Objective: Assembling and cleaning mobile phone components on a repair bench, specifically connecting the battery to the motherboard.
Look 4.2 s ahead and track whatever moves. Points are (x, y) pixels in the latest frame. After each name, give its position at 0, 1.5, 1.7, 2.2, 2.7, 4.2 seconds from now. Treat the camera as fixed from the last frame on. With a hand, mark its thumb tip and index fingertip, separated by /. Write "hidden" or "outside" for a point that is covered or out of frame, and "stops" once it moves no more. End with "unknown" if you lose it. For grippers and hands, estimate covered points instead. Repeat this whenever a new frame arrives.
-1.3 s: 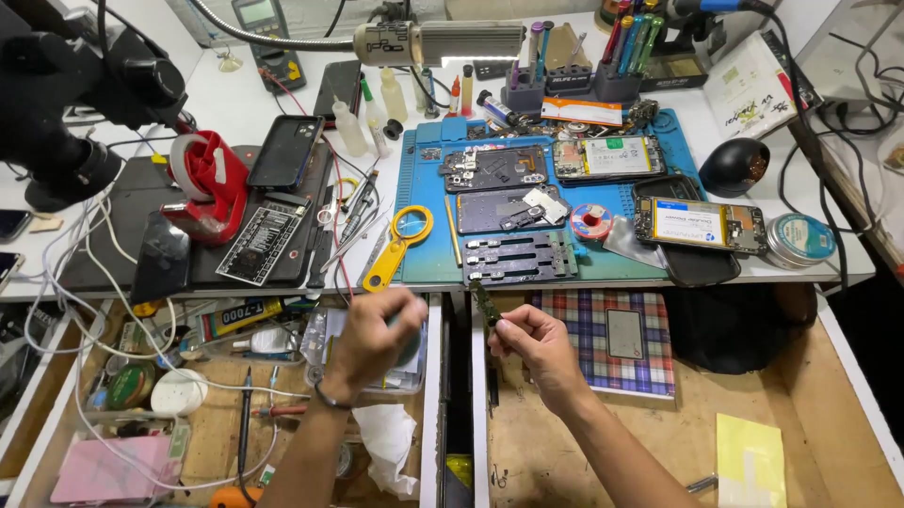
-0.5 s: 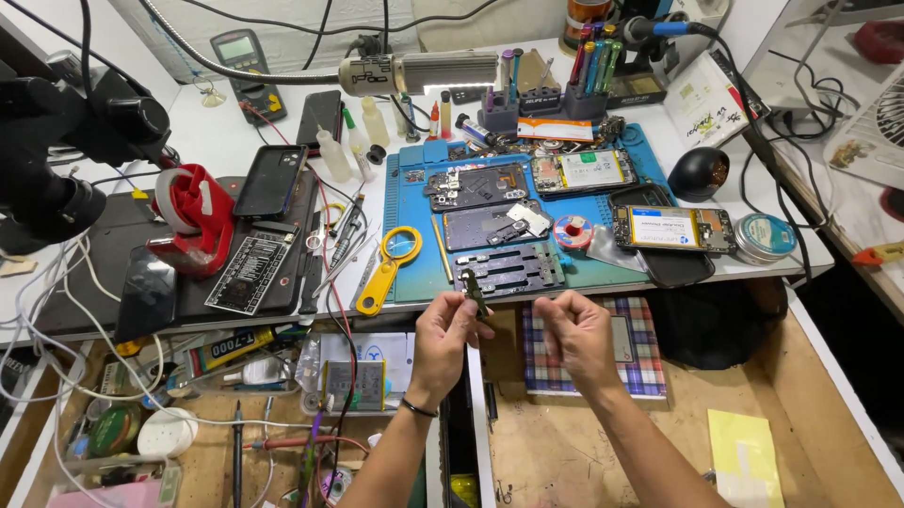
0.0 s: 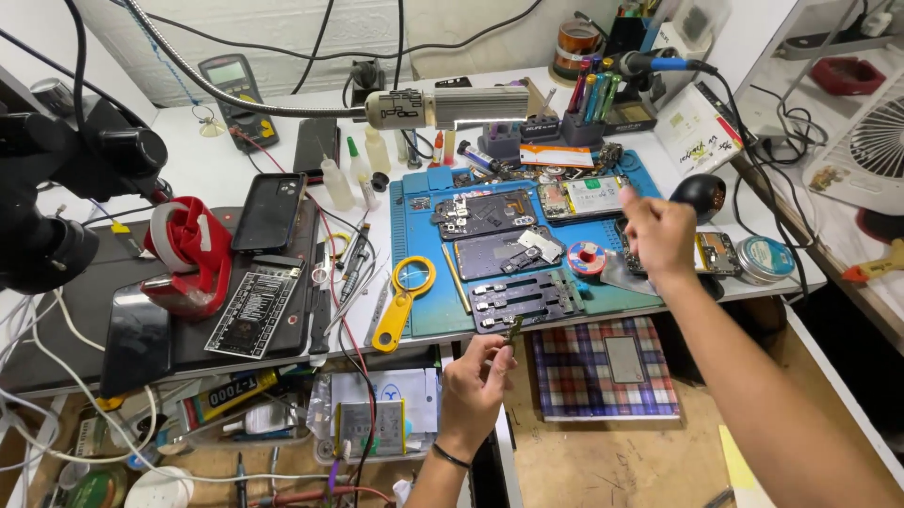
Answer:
small green circuit board: (511, 336) (499, 334) (497, 329) (479, 323) hidden (511, 354)
opened phone with green-stickered battery: (585, 198) (573, 193) (564, 185) (616, 217) (597, 343) (573, 322)
left hand: (510, 351)/(509, 352) (494, 350)/(494, 352) (492, 347)/(491, 349) (479, 336)/(482, 344) outside (508, 354)/(501, 353)
right hand: (622, 189)/(629, 236) (583, 218)/(560, 171) (572, 212)/(557, 161) (629, 212)/(597, 211) (607, 338)/(593, 321) (574, 320)/(562, 295)

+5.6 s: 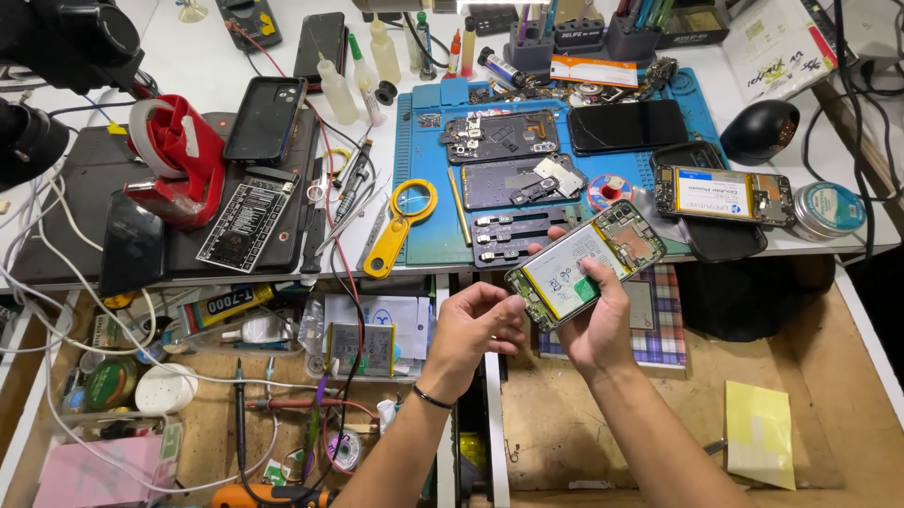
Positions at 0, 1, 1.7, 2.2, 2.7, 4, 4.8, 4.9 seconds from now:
small green circuit board: (528, 301) (523, 310) (495, 296) (489, 291) (489, 280) (476, 280) (484, 277) (487, 276)
opened phone with green-stickered battery: (586, 264) (579, 267) (540, 250) (545, 245) (551, 242) (540, 247) stops
left hand: (526, 300)/(517, 305) (528, 310)/(527, 310) (496, 292)/(496, 293) (495, 290)/(495, 288) (510, 299)/(502, 281) (498, 301)/(488, 270) (487, 293)/(490, 259) (487, 291)/(491, 260)
right hand: (585, 261)/(576, 234) (578, 265)/(565, 235) (522, 304)/(539, 252) (514, 309)/(543, 256) (513, 305)/(547, 253) (504, 298)/(523, 274) (512, 286)/(534, 263) (514, 285)/(536, 261)

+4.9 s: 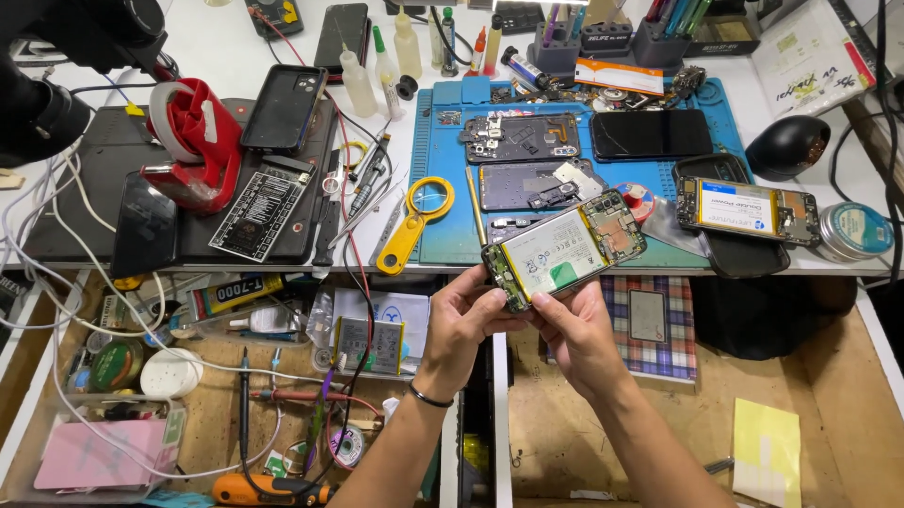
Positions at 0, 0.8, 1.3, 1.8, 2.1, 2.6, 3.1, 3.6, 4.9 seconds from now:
small green circuit board: (504, 278) (502, 286) (482, 272) (532, 328) (533, 317) (537, 305) stops
opened phone with green-stickered battery: (564, 250) (564, 264) (546, 311) (543, 397) (534, 383) (534, 364) stops
left hand: (504, 293)/(508, 261) (507, 296)/(511, 270) (471, 280)/(479, 258) (515, 327)/(524, 313) (512, 307)/(518, 293) (517, 312)/(528, 292) stops
right hand: (532, 289)/(555, 266) (584, 272)/(561, 260) (679, 257)/(569, 257) (527, 337)/(527, 343) (525, 325)/(526, 334) (526, 310)/(525, 320) stops

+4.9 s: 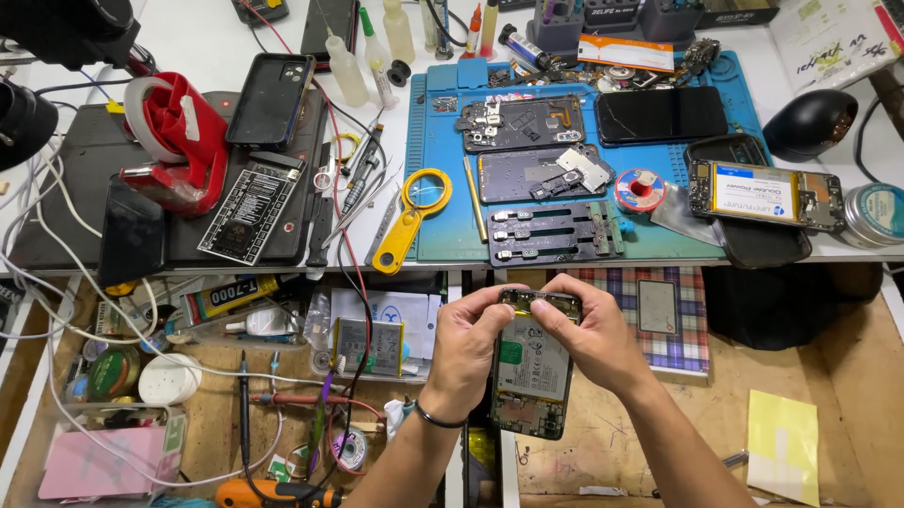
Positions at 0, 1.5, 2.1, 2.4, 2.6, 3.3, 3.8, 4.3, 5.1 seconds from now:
small green circuit board: (540, 303) (537, 313) (470, 261) (505, 272) (531, 292) (521, 294) (515, 295) (529, 290) (539, 281)
opened phone with green-stickered battery: (534, 364) (543, 380) (543, 286) (586, 287) (610, 280) (604, 278) (601, 280) (609, 275) (602, 264)
left hand: (517, 310)/(531, 286) (509, 308)/(521, 299) (453, 281)/(454, 277) (498, 300)/(496, 293) (541, 324)/(525, 318) (537, 320)/(525, 313) (536, 319)/(517, 317) (533, 318)/(527, 312) (553, 323)/(544, 323)
right hand: (530, 305)/(531, 314) (527, 323)/(532, 333) (535, 313)/(520, 277) (538, 308)/(534, 292) (564, 302)/(539, 268) (555, 302)/(530, 289) (547, 304)/(522, 298) (561, 298)/(541, 287) (544, 299)/(539, 277)

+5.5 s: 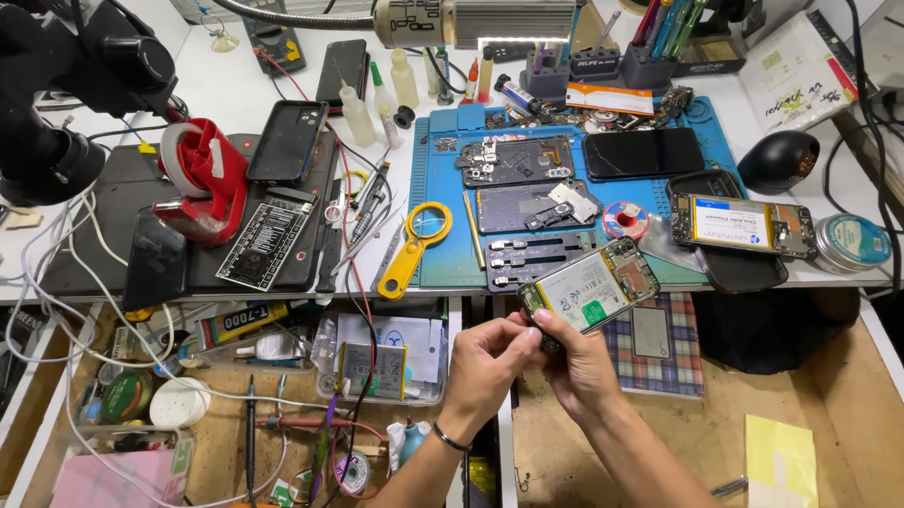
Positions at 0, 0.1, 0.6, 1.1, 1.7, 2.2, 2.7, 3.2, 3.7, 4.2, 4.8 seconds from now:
small green circuit board: (534, 303) (533, 304) (518, 316) (518, 340) (510, 332) (509, 328) (505, 331) (513, 333) (527, 331) stops
opened phone with green-stickered battery: (590, 288) (590, 289) (575, 290) (560, 292) (561, 293) (561, 295) (553, 288) (551, 276) (528, 266) (522, 257) (525, 258)
left hand: (536, 333)/(537, 341) (523, 321)/(524, 339) (515, 317)/(510, 297) (504, 319)/(504, 323) (506, 321)/(504, 327) (506, 321)/(503, 328) (497, 314)/(494, 321) (505, 317)/(501, 323) (514, 329)/(513, 318) (508, 323)/(506, 310) (509, 323)/(509, 310)
right hand: (539, 316)/(536, 302) (538, 317)/(540, 297) (514, 321)/(526, 301) (517, 315)/(522, 308) (505, 337)/(515, 315) (511, 326)/(517, 311) (509, 340)/(518, 311) (533, 334)/(540, 282) (550, 329)/(533, 271) (545, 323)/(538, 276) (544, 322)/(540, 278)

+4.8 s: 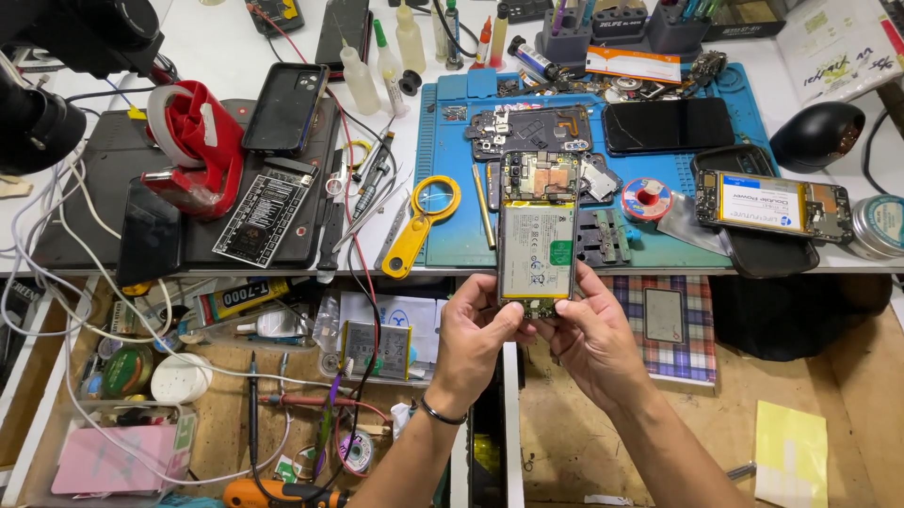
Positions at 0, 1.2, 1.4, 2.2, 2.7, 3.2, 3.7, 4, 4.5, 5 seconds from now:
small green circuit board: (535, 308) (564, 347) stops
opened phone with green-stickered battery: (538, 236) (588, 281) (593, 285) (594, 286) (586, 283) (590, 288) (589, 287) (589, 287) (581, 281) (580, 280)
left hand: (520, 305)/(520, 291) (548, 343)/(553, 328) (548, 346)/(553, 331) (549, 344)/(548, 337) (548, 341)/(542, 334) (550, 345)/(546, 336) (548, 344)/(544, 336) (549, 344)/(545, 336) (547, 339)/(542, 329) (549, 330)/(543, 306)
right hand: (556, 304)/(553, 257) (624, 264)/(616, 243) (622, 261)/(621, 245) (619, 264)/(624, 246) (632, 270)/(614, 248) (625, 267)/(619, 256) (627, 268)/(620, 258) (626, 266)/(615, 248) (591, 285)/(594, 239) (581, 285)/(601, 229)

